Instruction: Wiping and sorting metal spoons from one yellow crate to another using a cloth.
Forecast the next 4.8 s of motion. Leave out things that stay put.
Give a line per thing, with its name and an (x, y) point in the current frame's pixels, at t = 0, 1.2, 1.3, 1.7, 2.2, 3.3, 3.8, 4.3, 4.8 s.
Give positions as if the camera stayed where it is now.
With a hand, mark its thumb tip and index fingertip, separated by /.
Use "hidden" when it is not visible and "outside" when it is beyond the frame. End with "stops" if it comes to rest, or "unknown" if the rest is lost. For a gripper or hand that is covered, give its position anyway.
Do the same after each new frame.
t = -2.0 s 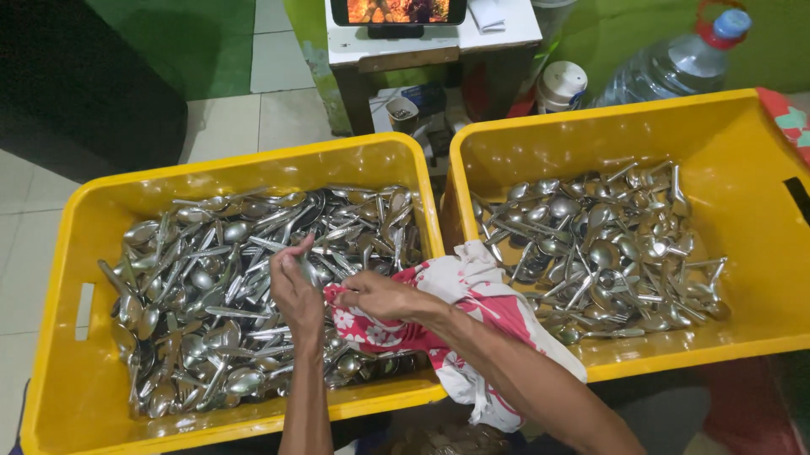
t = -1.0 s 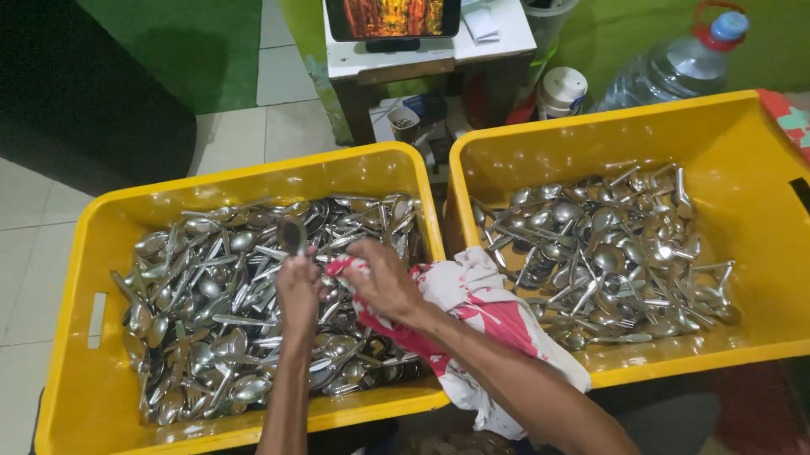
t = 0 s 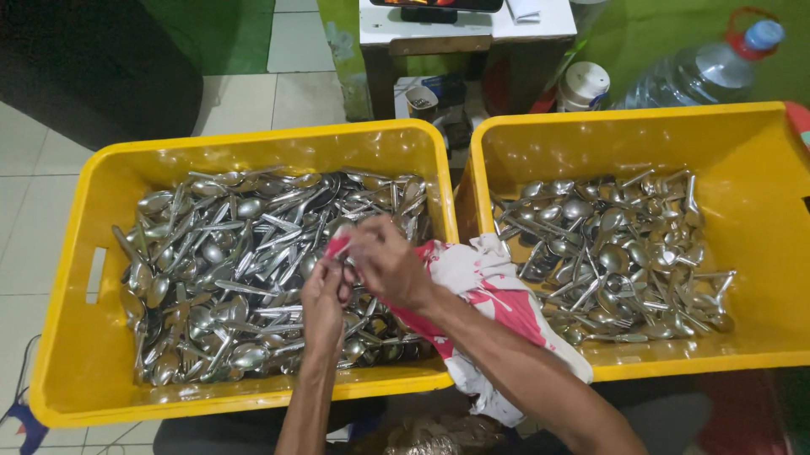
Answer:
red and white floral cloth: (478, 310) (476, 312) (480, 313) (475, 310) (476, 308) (432, 301) (413, 288) (435, 288) (450, 309)
metal spoon: (338, 240) (306, 245) (314, 259) (348, 289) (327, 276) hidden hidden hidden hidden
left hand: (335, 274)/(335, 255) (297, 250)/(308, 249) (300, 253)/(317, 252) (340, 281)/(356, 287) (337, 287)/(326, 262) (356, 255)/(362, 251) (321, 255)/(324, 232) (325, 264)/(319, 245) (404, 255)/(399, 232)
right hand: (352, 244)/(344, 232) (363, 242)/(356, 230) (370, 236)/(364, 223) (362, 225)/(355, 222) (358, 242)/(357, 231) (386, 211)/(371, 218) (391, 239)/(389, 234) (420, 189)/(406, 191) (436, 251)/(424, 242)

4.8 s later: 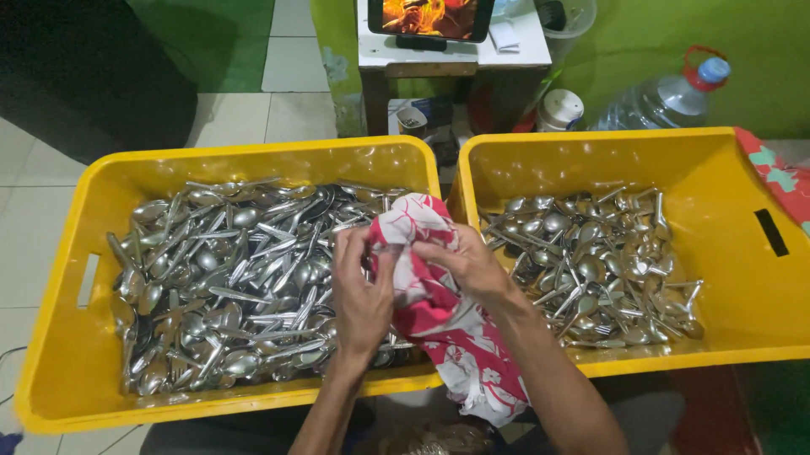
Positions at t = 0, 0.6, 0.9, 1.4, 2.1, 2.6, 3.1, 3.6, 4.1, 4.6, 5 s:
red and white floral cloth: (440, 301) (500, 244) (466, 301) (462, 302) (466, 304) (480, 299) (470, 302) (479, 294) (481, 299) (480, 294) (458, 303)
metal spoon: hidden hidden hidden hidden hidden (346, 260) (363, 259) (350, 267) (352, 266) (350, 249) (342, 267)
left hand: (397, 249)/(391, 228) (525, 350)/(529, 351) (356, 306)/(348, 300) (305, 300)/(296, 295) (326, 303)/(322, 303) (336, 281)/(349, 304) (349, 290)/(357, 309) (336, 286)/(350, 310) (336, 285)/(350, 309) (327, 288)/(348, 304) (336, 287)/(349, 299)
right hand: (426, 246)/(415, 239) (467, 161)/(481, 135) (397, 200)/(396, 192) (391, 200)/(393, 206) (391, 205)/(386, 193) (356, 225)/(347, 212) (372, 208)/(366, 202) (355, 231)/(347, 230) (355, 231)/(351, 221) (344, 247)/(342, 237) (397, 205)/(400, 196)

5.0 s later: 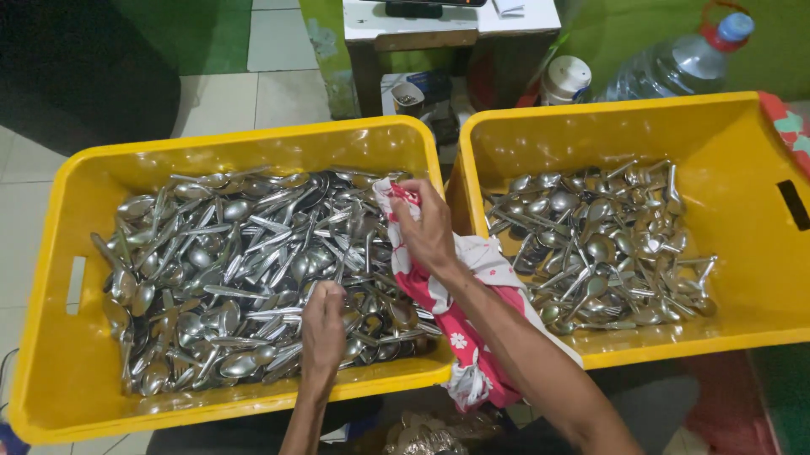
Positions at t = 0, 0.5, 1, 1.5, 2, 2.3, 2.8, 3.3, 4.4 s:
red and white floral cloth: (462, 303) (485, 302) (483, 297) (452, 297) (458, 304) (461, 304) (479, 301) (471, 294) (446, 312)
metal spoon: (339, 268) (350, 265) (356, 252) (345, 246) (330, 208) (373, 201) (376, 255) (380, 315) (433, 214)
left hand: (333, 289)/(348, 301) (338, 290)/(350, 296) (347, 289)/(354, 297) (341, 288)/(356, 293) (340, 261)/(359, 256) (371, 255)/(387, 255) (354, 272)/(363, 264) (336, 264)/(352, 260) (340, 282)/(354, 273)
right hand: (395, 201)/(398, 191) (359, 213)/(365, 220) (382, 201)/(382, 205) (412, 196)/(400, 196) (370, 229)/(370, 233) (376, 195)/(373, 199) (379, 246)/(365, 240) (398, 332)/(384, 313) (406, 188)/(406, 186)

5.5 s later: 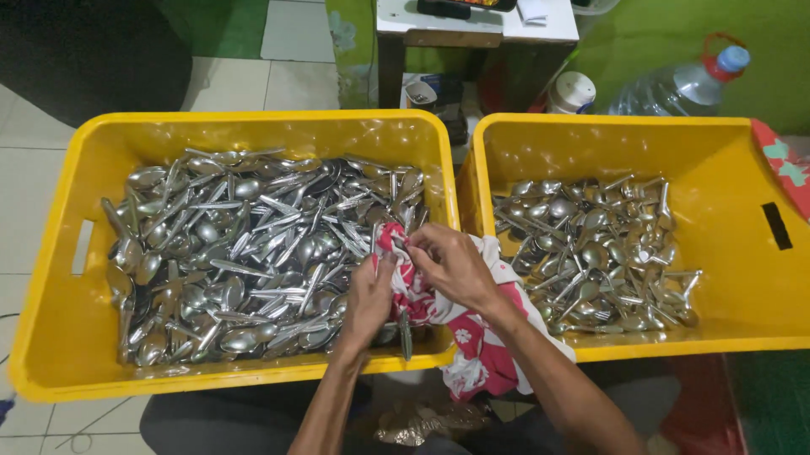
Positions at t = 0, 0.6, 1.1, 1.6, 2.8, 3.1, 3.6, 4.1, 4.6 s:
red and white floral cloth: (466, 318) (467, 300) (457, 306) (449, 286) (457, 300) (457, 291) (474, 294) (463, 295) (482, 297)
metal spoon: (402, 297) (545, 196) hidden hidden hidden hidden hidden hidden hidden
metal spoon: hidden hidden hidden hidden hidden (333, 239) (346, 262) (355, 241) (348, 260)
left hand: (387, 256)/(406, 280) (396, 266)/(416, 261) (374, 242)/(399, 237) (387, 292)/(382, 272) (311, 305)/(300, 313) (323, 278)/(334, 281) (340, 281)/(354, 294) (331, 279)/(351, 286) (345, 281)/(351, 291)
right hand: (415, 257)/(412, 252) (562, 148)/(567, 142) (417, 268)/(403, 258) (416, 195)/(415, 184) (393, 216)/(389, 198) (391, 205)/(391, 189) (358, 228)/(355, 224) (399, 192)/(391, 178) (362, 228)/(355, 218)

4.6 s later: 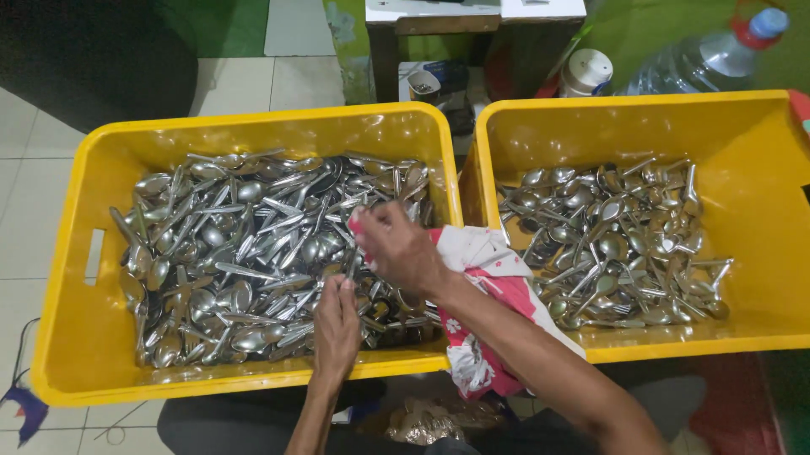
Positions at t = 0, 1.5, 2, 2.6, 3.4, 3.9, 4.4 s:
red and white floral cloth: (487, 297) (470, 310) (456, 316) (489, 304) (456, 301) (471, 315) (474, 309)
metal spoon: (352, 263) (388, 231) (400, 228) (410, 252) (431, 300) (431, 232) (490, 159)
left hand: (348, 284)/(356, 293) (377, 271)/(386, 269) (387, 260)/(403, 265) (360, 268)/(384, 264) (362, 250)/(382, 248) (419, 271)/(431, 286) (403, 282)/(412, 282)
right hand: (363, 230)/(355, 220) (380, 251)/(396, 265) (398, 187)/(407, 205) (398, 268)/(391, 259) (436, 262)/(439, 276) (437, 184)/(434, 203) (476, 169)/(455, 175)

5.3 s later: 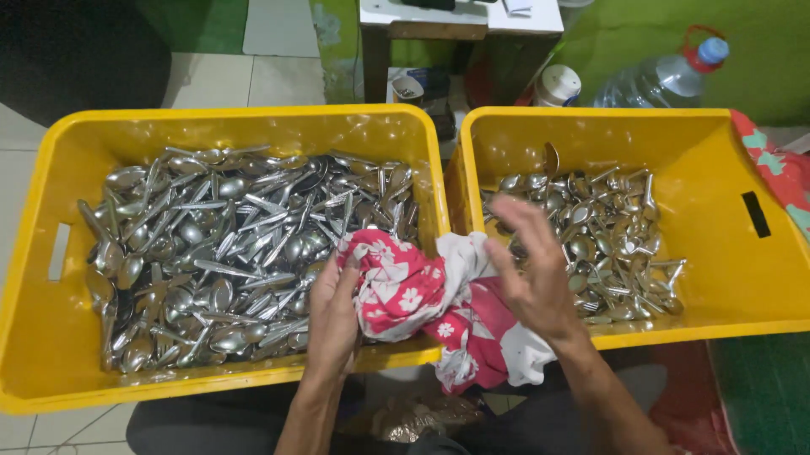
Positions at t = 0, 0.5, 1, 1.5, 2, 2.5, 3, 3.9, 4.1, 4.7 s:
red and white floral cloth: (443, 303) (472, 281) (484, 291) (453, 256) (447, 279) (453, 284) (465, 298) (424, 290) (413, 294) (442, 311)
metal spoon: hidden hidden hidden hidden hidden hidden (333, 262) (337, 255) (360, 260) (318, 272)
left hand: (352, 262)/(361, 246) (390, 262)/(375, 205) (472, 258)/(460, 246) (460, 326)/(451, 323) (312, 271)/(311, 259) (272, 252)/(268, 259) (330, 266)/(335, 271) (293, 275)/(293, 281) (311, 270)/(310, 277) (289, 260)/(290, 270)
right hand: (488, 244)/(492, 207) (508, 217)/(478, 199) (495, 284)/(481, 259) (434, 183)/(431, 170) (402, 190)/(401, 193) (404, 199)/(404, 188) (365, 221)/(360, 209) (377, 210)/(372, 216) (374, 220)/(365, 238) (358, 280)/(344, 282)

